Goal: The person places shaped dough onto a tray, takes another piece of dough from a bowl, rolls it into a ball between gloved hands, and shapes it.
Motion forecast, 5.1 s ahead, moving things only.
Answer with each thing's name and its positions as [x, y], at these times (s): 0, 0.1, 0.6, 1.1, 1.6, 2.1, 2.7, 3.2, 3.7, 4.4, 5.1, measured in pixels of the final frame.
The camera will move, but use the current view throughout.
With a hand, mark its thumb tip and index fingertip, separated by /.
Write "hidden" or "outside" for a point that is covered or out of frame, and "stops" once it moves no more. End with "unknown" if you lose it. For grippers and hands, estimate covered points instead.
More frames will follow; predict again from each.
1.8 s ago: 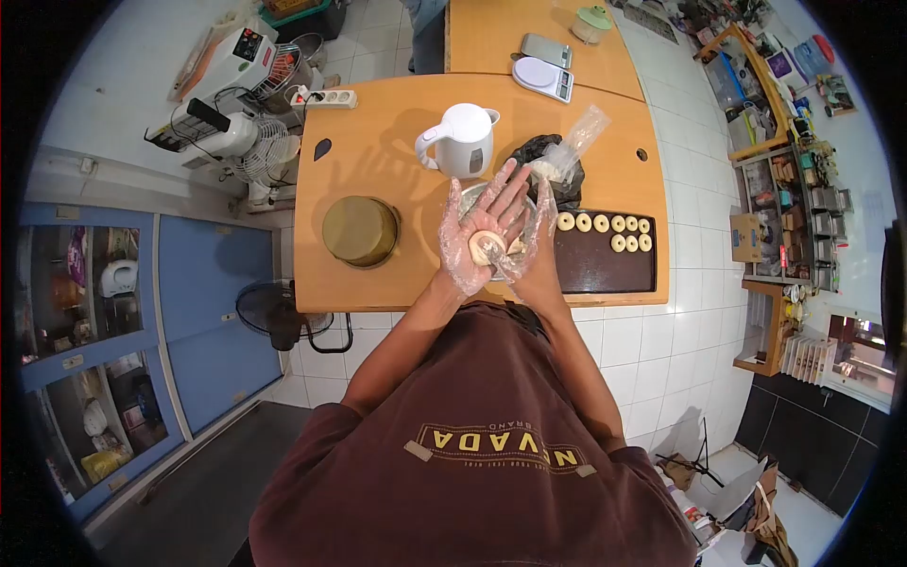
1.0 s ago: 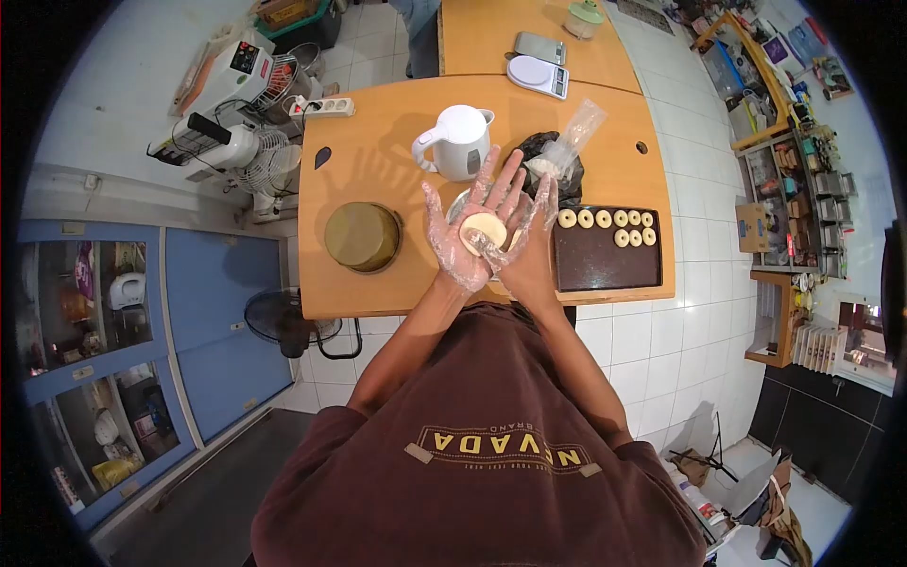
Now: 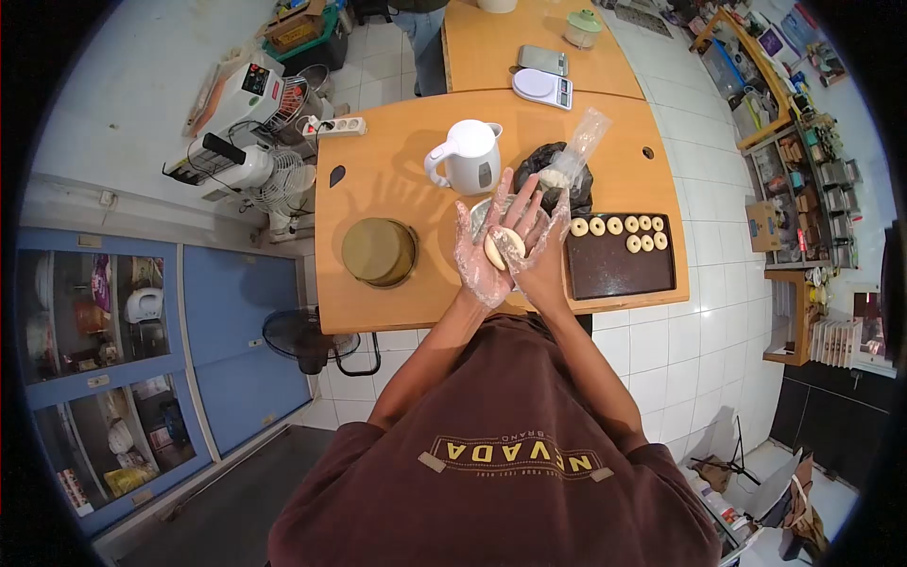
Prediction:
left hand: [451, 201]/[510, 171] [452, 205]/[508, 176] [457, 205]/[510, 178] [438, 201]/[503, 169] [453, 194]/[512, 168] [457, 198]/[503, 185] [467, 191]/[525, 191] [466, 199]/[510, 190] [496, 235]/[502, 220] [494, 236]/[496, 222] [481, 244]/[494, 223]
right hand: [494, 237]/[557, 195] [496, 237]/[557, 198] [512, 232]/[566, 198] [483, 244]/[545, 190] [516, 228]/[560, 190] [508, 225]/[558, 176] [526, 226]/[531, 193] [509, 244]/[512, 229] [520, 250]/[520, 214] [505, 262]/[503, 223] [531, 257]/[515, 230]

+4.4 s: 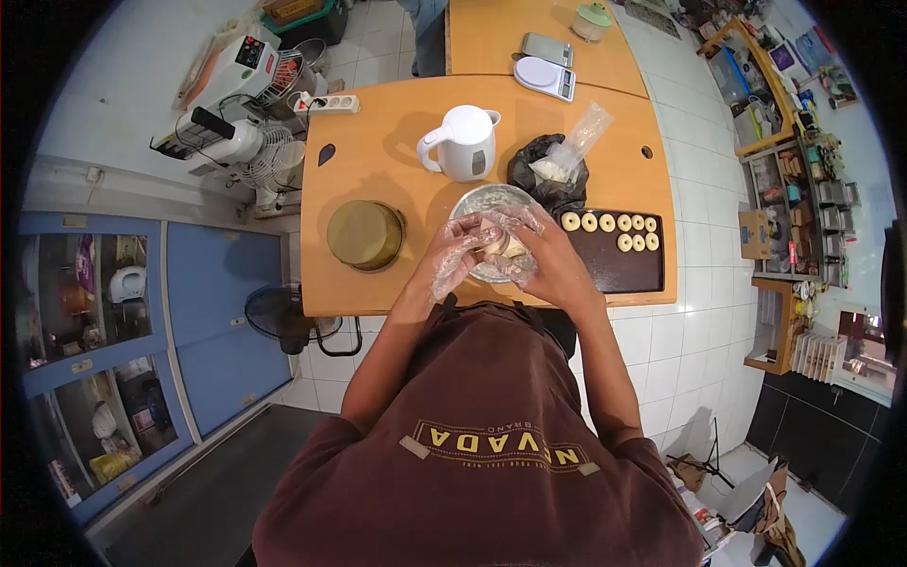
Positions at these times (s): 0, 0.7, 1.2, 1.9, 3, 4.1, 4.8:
left hand: [487, 231]/[489, 216] [472, 239]/[486, 217] [487, 232]/[491, 212] [491, 232]/[502, 211] [484, 226]/[495, 211] [449, 183]/[510, 187] [446, 171]/[510, 165]
right hand: [497, 260]/[498, 219] [523, 255]/[509, 227] [506, 249]/[505, 218] [517, 255]/[513, 223] [515, 235]/[518, 220] [493, 255]/[488, 227] [496, 246]/[507, 206]

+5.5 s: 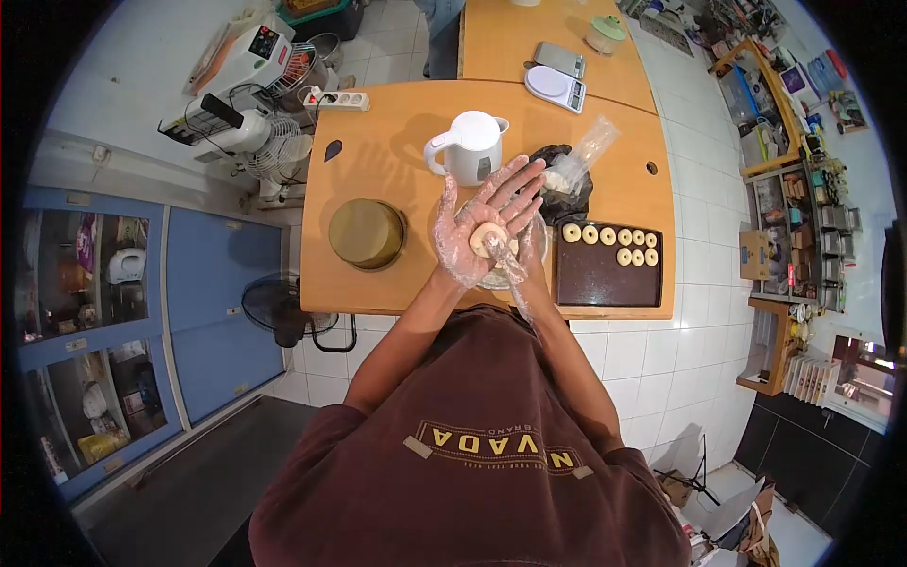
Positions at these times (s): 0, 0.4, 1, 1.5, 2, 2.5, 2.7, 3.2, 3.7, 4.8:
piece of pale dough: [489, 240] [510, 253] [508, 242] [516, 248] [517, 249] [532, 252] [547, 253] [522, 245] [518, 245] [539, 259]
left hand: [443, 175]/[522, 160] [488, 194]/[545, 168] [428, 199]/[479, 113] [458, 198]/[483, 112] [423, 193]/[471, 147] [475, 211]/[517, 157] [466, 268]/[532, 136] [452, 206]/[505, 132] [443, 182]/[496, 126] [472, 279]/[532, 151]
right hand: [487, 241]/[526, 204] [544, 210]/[563, 166] [566, 227]/[554, 153] [584, 261]/[552, 164] [571, 256]/[546, 171] [582, 254]/[563, 149] [597, 225]/[573, 147] [563, 223]/[543, 162] [547, 256]/[535, 177] [592, 214]/[564, 161]

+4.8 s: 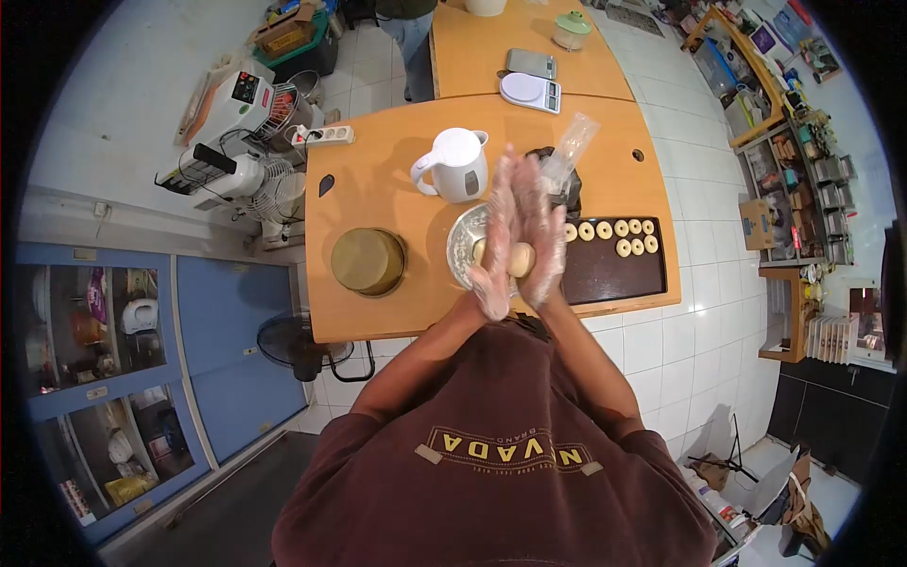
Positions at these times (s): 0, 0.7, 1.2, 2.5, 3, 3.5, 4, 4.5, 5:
piece of pale dough: [520, 259] [524, 261] [526, 263] [496, 255] [508, 263] [506, 262] [486, 238] [489, 237] [472, 258]
left hand: [450, 286]/[497, 158] [452, 245]/[505, 175] [437, 252]/[512, 162] [407, 210]/[461, 139] [413, 256]/[479, 156] [450, 212]/[519, 182] [441, 207]/[495, 185] [437, 208]/[492, 186] [428, 201]/[491, 175]
right hand: [567, 208]/[535, 162] [564, 201]/[548, 148] [530, 237]/[557, 156] [518, 268]/[514, 181] [571, 258]/[545, 148] [534, 235]/[536, 145] [501, 258]/[501, 221] [493, 258]/[498, 218] [504, 239]/[539, 183]

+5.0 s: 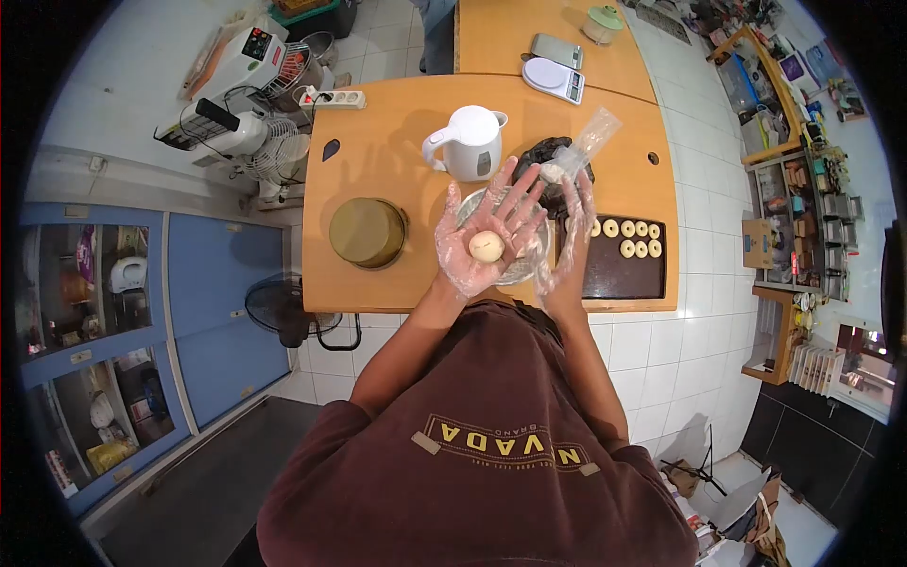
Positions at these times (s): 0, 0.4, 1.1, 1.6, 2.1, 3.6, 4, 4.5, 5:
right hand: [524, 233]/[568, 179] [501, 231]/[516, 200] [494, 237]/[509, 209] [495, 244]/[524, 205] [493, 242]/[544, 197] [490, 241]/[512, 204] [542, 233]/[598, 203] [504, 249]/[507, 224] [507, 232]/[530, 202]

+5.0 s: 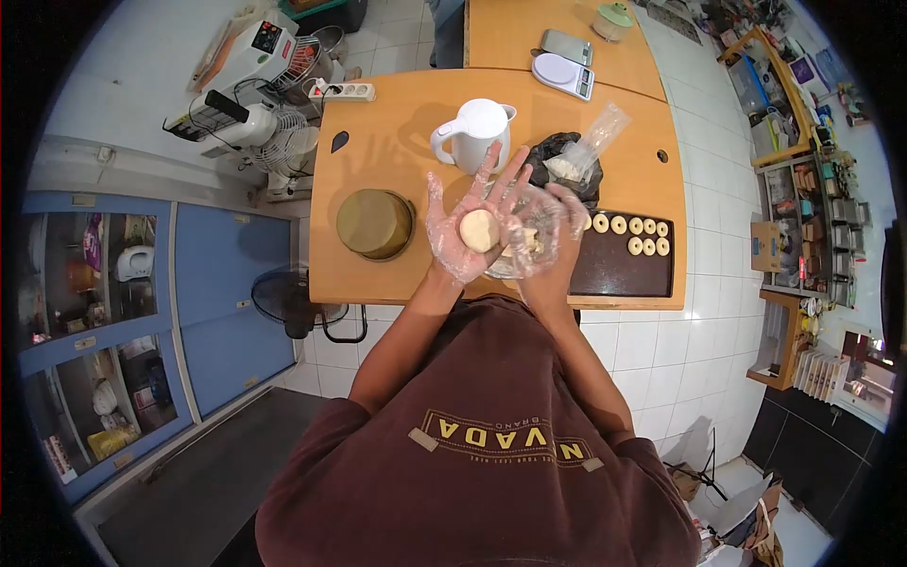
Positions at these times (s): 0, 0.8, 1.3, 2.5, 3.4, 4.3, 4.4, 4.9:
piece of pale dough: [479, 230] [495, 230] [495, 226] [505, 228] [507, 227] [519, 228] [516, 230] [520, 237]
right hand: [512, 221]/[536, 191] [506, 218]/[532, 201] [487, 226]/[540, 193] [508, 215]/[537, 198] [506, 222]/[551, 194] [511, 250]/[533, 196] [507, 255]/[528, 201] [510, 263]/[529, 210]

